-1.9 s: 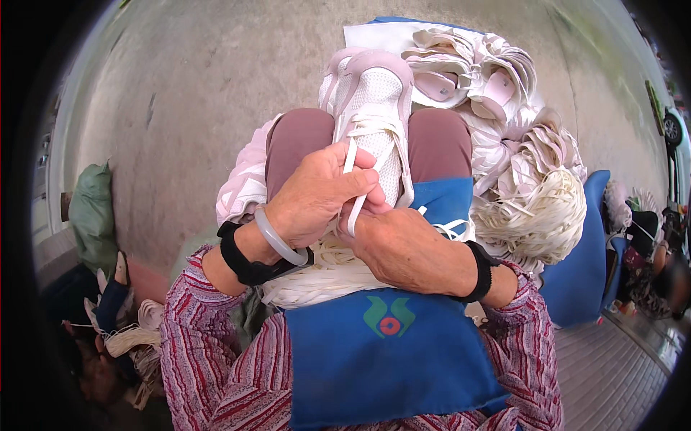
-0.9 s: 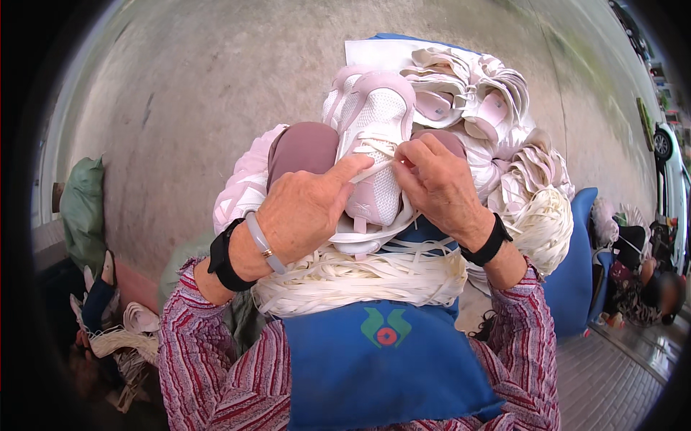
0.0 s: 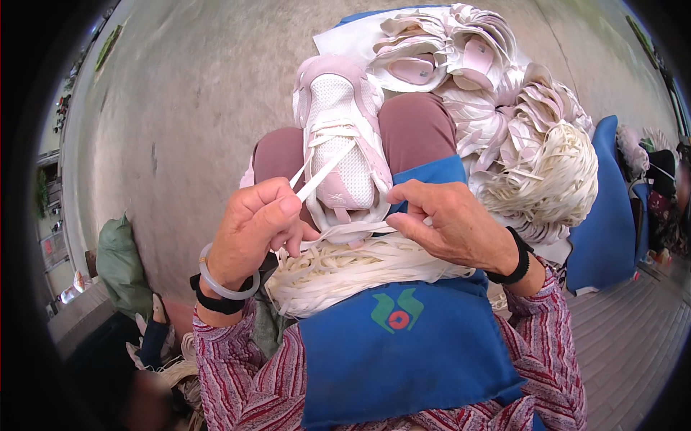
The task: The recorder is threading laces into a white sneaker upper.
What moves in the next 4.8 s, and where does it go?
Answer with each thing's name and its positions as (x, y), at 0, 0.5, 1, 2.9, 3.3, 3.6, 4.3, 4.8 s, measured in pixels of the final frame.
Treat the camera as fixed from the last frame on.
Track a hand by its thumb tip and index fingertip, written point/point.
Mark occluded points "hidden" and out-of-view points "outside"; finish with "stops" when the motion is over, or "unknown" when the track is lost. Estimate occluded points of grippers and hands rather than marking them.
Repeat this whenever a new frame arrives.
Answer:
flat white shoelace: (326, 159) (339, 172) (344, 185) (332, 138) (348, 141) (344, 139) (332, 143) (331, 138)
left hand: (294, 199)/(294, 226) (386, 273)/(364, 272) (344, 240)/(351, 267) (125, 217)/(128, 203) (321, 155)/(320, 142) (323, 154)/(318, 156) (279, 168)/(285, 151) (278, 185)/(287, 179)
right hand: (395, 223)/(397, 206) (380, 200)/(368, 187) (359, 219)/(357, 238) (469, 121)/(474, 122) (397, 157)/(393, 147) (389, 153)/(385, 147) (390, 178)/(381, 171) (398, 170)/(388, 155)

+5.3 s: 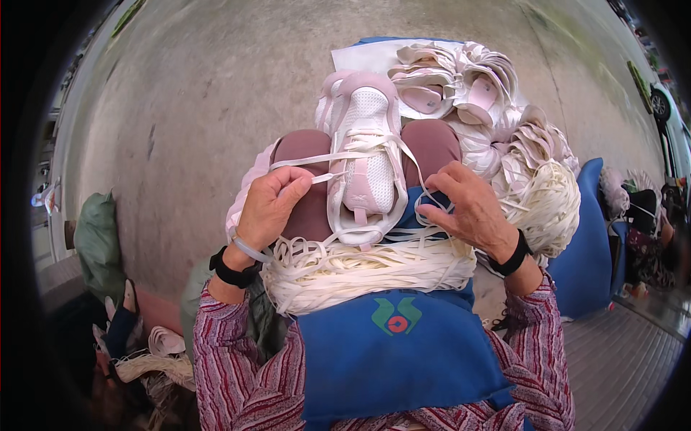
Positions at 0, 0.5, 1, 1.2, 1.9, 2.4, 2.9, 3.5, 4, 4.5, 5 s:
left hand: (307, 179)/(308, 185) (317, 174)/(319, 177) (315, 167)/(315, 166) (318, 168)/(317, 166) (318, 160)/(317, 157) (324, 156)/(328, 156) (324, 150)/(325, 155) (329, 158)/(325, 161) (333, 159)/(330, 159) (332, 179)/(330, 143) (327, 172)/(343, 154)
right hand: (430, 206)/(435, 187) (450, 191)/(449, 181) (552, 130)/(544, 119) (582, 130)/(574, 120) (552, 128)/(538, 134) (472, 144)/(461, 142) (483, 135)/(463, 129) (446, 200)/(449, 185) (448, 197)/(449, 187) (479, 169)/(478, 164) (412, 160)/(408, 158)

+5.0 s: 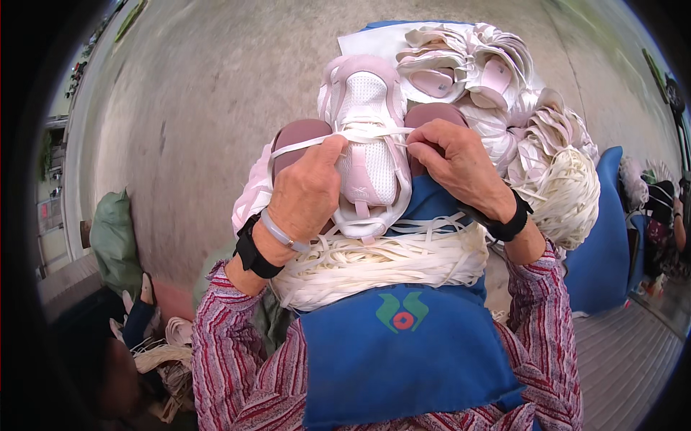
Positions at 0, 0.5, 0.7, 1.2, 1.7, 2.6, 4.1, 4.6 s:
flat white shoelace: (368, 133) (370, 132) (368, 133) (360, 128) (358, 129) (361, 129) (358, 159) (348, 169)
left hand: (327, 164)/(342, 145) (373, 189)/(377, 180) (377, 163)/(374, 159) (388, 160)/(385, 146) (393, 159)/(391, 148) (398, 158)/(393, 149) (378, 158)/(413, 177) (332, 220)/(351, 244)
right hand: (417, 149)/(414, 147) (415, 146)/(413, 148) (412, 150)/(412, 151) (406, 150)/(413, 152) (410, 150)/(411, 144) (404, 155)/(412, 150) (319, 330)/(306, 316) (418, 227)/(408, 218)

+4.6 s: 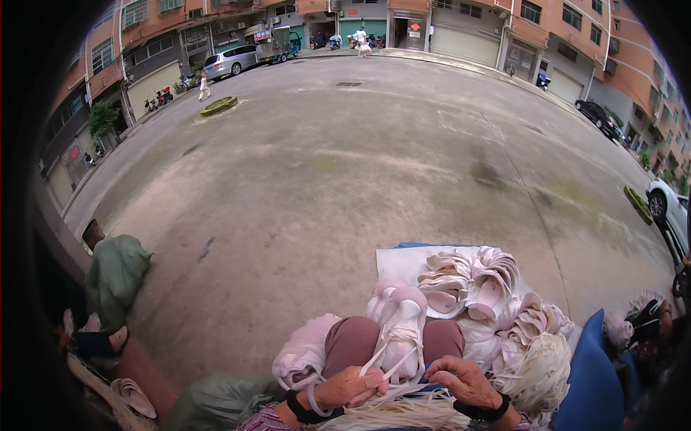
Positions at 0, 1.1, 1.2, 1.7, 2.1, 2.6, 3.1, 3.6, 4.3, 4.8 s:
left hand: (380, 374)/(385, 391) (387, 400)/(379, 418) (401, 413)/(390, 427) (384, 363)/(382, 362) (389, 335)/(385, 328) (388, 341)/(383, 339) (384, 333)/(383, 330) (381, 340)/(384, 343) (382, 341)/(378, 341) (387, 337)/(382, 342)
right hand: (430, 381)/(423, 379) (420, 375)/(419, 377) (406, 381)/(394, 387) (409, 379)/(399, 391) (404, 381)/(394, 391) (406, 380)/(395, 391) (397, 382)/(394, 394) (402, 383)/(394, 393) (426, 395)/(417, 403) (399, 400)/(395, 407)

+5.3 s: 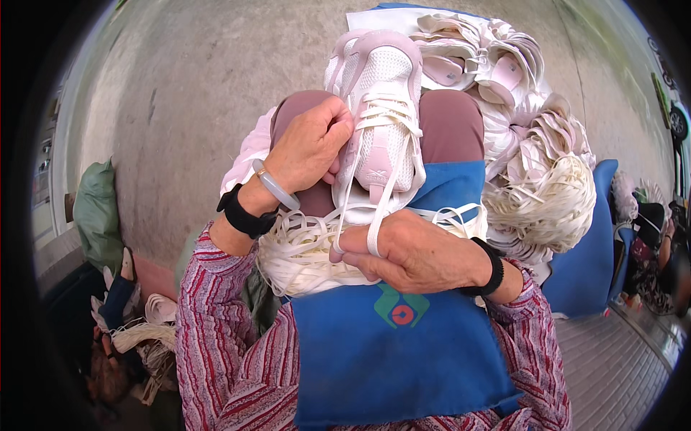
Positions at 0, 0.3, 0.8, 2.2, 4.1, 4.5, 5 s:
flat white shoelace: (380, 145) (372, 152) (380, 129) (369, 145) (376, 151) (377, 180) (396, 166)
left hand: (352, 122)/(347, 137) (356, 180)/(360, 186) (347, 167)/(350, 115) (337, 187)/(324, 202) (416, 237)/(400, 247) (353, 190)/(370, 196) (375, 175)/(386, 190)
right hand: (348, 265)/(357, 259) (353, 265)/(348, 253) (414, 154)/(424, 138) (423, 166)/(429, 147) (387, 187)/(364, 164) (391, 173)/(382, 156) (410, 168)/(397, 153)

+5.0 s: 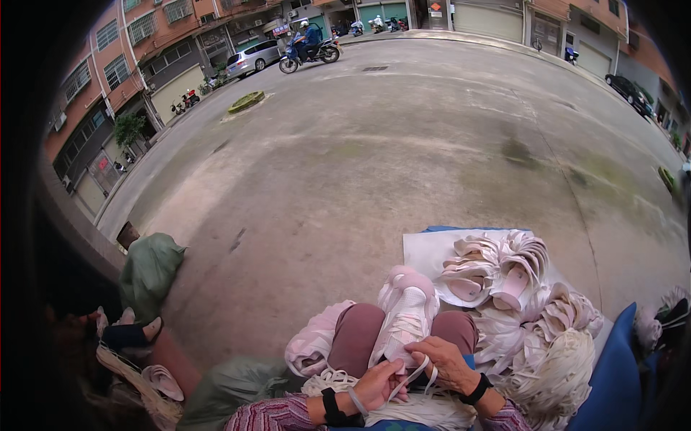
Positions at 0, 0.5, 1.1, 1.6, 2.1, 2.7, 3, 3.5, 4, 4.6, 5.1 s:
white and pink sneaker upper: (406, 323) (412, 314) (411, 305) (406, 291) (404, 276) (412, 309) (420, 329) (415, 319) (413, 319) (409, 317) (407, 317)
flat white shoelace: (408, 356) (403, 325) hidden hidden hidden hidden hidden (416, 329) (413, 326) (408, 325) (407, 324)
left hand: (396, 361)/(402, 371) (385, 347)/(400, 356) (386, 341)/(397, 350) (398, 350)/(400, 362) (388, 337)/(392, 348) (387, 323)/(383, 334) (387, 321)/(379, 331) (391, 324)/(375, 336) (389, 324)/(371, 338) (387, 331)/(374, 343) (386, 336)/(371, 347)
right hand: (414, 356)/(408, 347) (402, 358)/(399, 352) (395, 346)/(389, 338) (388, 338)/(380, 330) (391, 322)/(388, 316) (386, 356)/(375, 345) (391, 371)/(386, 354) (423, 345)/(424, 337) (415, 346)/(418, 339) (412, 345)/(415, 339) (410, 343)/(414, 337)

